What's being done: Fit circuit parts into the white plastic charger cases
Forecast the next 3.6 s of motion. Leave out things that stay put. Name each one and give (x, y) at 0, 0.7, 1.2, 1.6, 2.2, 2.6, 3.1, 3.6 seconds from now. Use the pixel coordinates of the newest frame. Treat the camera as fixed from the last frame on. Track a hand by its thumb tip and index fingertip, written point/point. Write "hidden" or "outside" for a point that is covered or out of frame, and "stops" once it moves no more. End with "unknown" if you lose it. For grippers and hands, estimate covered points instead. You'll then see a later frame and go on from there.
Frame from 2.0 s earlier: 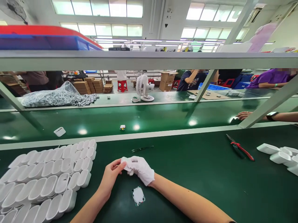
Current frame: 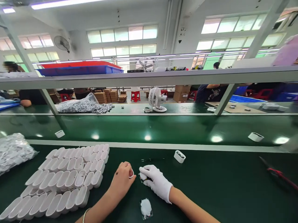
white circuit insert: (143, 176) (140, 180) (139, 180) (142, 187) (143, 183) (142, 180) (143, 194) (141, 177)
white plastic case shell: (131, 173) (133, 182) (134, 181) (140, 188) (141, 185) (141, 175) (142, 192) (139, 175)
left hand: (131, 173)/(131, 174) (132, 185)/(140, 167) (135, 183)/(141, 167) (142, 190)/(146, 172) (142, 188)/(145, 171) (139, 184)/(141, 167) (133, 196)/(144, 200) (140, 176)/(138, 168)
right hand: (148, 181)/(138, 169) (140, 183)/(139, 182) (140, 185)/(139, 169) (140, 187)/(138, 186) (140, 183)/(138, 181) (142, 184)/(141, 167) (144, 191)/(142, 193) (140, 181)/(141, 171)

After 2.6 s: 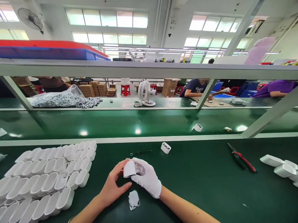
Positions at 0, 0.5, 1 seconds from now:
white circuit insert: (130, 174) (131, 187) (130, 171)
white plastic case shell: (129, 168) (130, 184) (128, 168)
left hand: (128, 177)/(129, 161) (121, 189)/(132, 192) (128, 170)/(127, 161)
right hand: (130, 177)/(130, 161) (132, 183)/(130, 185) (128, 174)/(130, 165)

